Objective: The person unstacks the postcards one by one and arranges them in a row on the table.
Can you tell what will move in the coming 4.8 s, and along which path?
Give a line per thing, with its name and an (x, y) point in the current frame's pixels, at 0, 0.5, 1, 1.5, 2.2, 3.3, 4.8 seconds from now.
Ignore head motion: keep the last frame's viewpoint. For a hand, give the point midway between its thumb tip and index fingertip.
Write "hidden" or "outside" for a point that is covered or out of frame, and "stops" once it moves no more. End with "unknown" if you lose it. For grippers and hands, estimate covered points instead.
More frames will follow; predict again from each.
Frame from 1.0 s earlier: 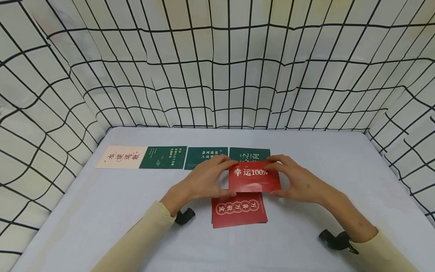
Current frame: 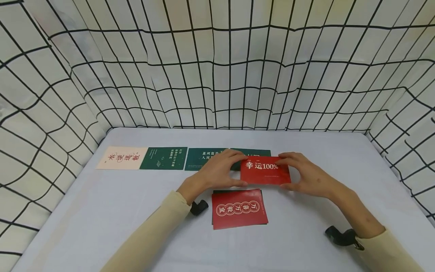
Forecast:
red postcard printed 幸运100%: (265, 170) (268, 168) (272, 167) (276, 166) (282, 162) (290, 160) (294, 162)
left hand: (238, 171) (241, 169) (245, 167) (250, 165) (255, 163) (262, 160) (268, 161)
right hand: (269, 175) (273, 173) (276, 172) (280, 170) (285, 167) (291, 164) (296, 166)

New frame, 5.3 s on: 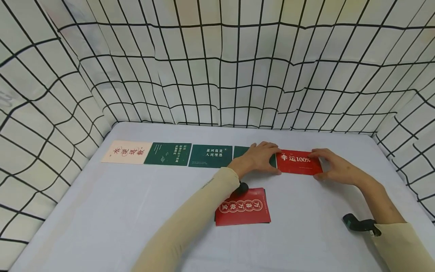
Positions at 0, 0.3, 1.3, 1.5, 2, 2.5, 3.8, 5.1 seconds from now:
left hand: (271, 160) (271, 160) (269, 157) (268, 158) (260, 166) (251, 172) (235, 181) (229, 192)
right hand: (300, 166) (301, 166) (300, 159) (297, 158) (289, 159) (279, 163) (258, 179) (246, 198)

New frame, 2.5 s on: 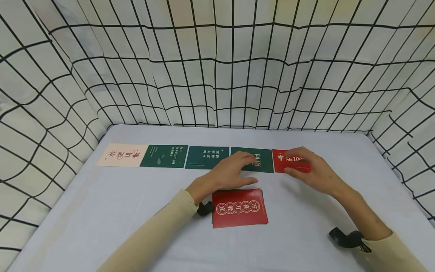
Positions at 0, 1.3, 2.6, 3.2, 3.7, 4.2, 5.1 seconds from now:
left hand: (248, 173) (232, 182) (226, 194) (226, 196) (225, 199) stops
right hand: (275, 163) (254, 179) (243, 199) (242, 208) (243, 209) (242, 210) (244, 204)

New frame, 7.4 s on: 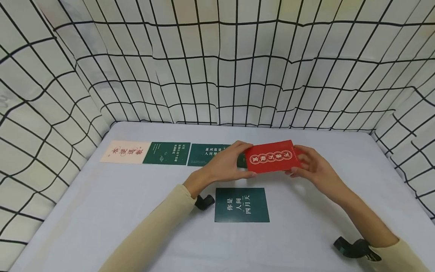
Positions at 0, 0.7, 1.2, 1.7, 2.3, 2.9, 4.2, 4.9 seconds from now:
red postcard with characters in white circles: (271, 157) (285, 154) (297, 150) (302, 148) (310, 148) (318, 149) (338, 156) (343, 159)
left hand: (246, 160) (258, 156) (267, 153) (272, 151) (280, 151) (290, 152) (308, 155) (315, 157)
right hand: (283, 156) (295, 151) (308, 148) (314, 147) (324, 147) (333, 150) (350, 157) (355, 161)

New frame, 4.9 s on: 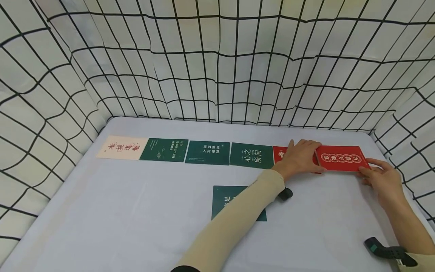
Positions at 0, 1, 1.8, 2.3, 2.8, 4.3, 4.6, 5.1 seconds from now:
left hand: (314, 157) (315, 160) (312, 161) (311, 160) (306, 159) (267, 180) (258, 182) (251, 184)
right hand: (354, 162) (355, 167) (353, 169) (355, 168) (354, 163) (270, 190) (257, 199) (248, 205)

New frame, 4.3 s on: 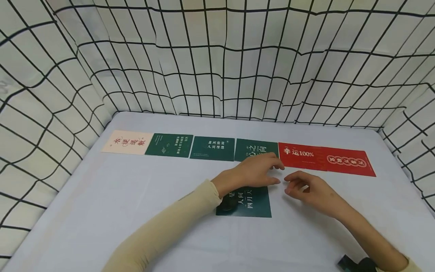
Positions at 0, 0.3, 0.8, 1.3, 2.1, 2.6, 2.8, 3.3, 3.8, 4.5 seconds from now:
dark green postcard printed 你是人间四月天: (243, 199) (243, 199) (243, 199) (243, 199) (245, 199) (258, 196) (263, 192) (274, 182) (281, 173) (299, 158)
left hand: (272, 177) (263, 179) (256, 181) (254, 183) (247, 187) (241, 192) (241, 190) (248, 179) (256, 171) (272, 158)
right hand: (275, 187) (262, 195) (253, 202) (253, 202) (256, 202) (267, 198) (272, 195) (283, 185) (293, 173) (313, 159)

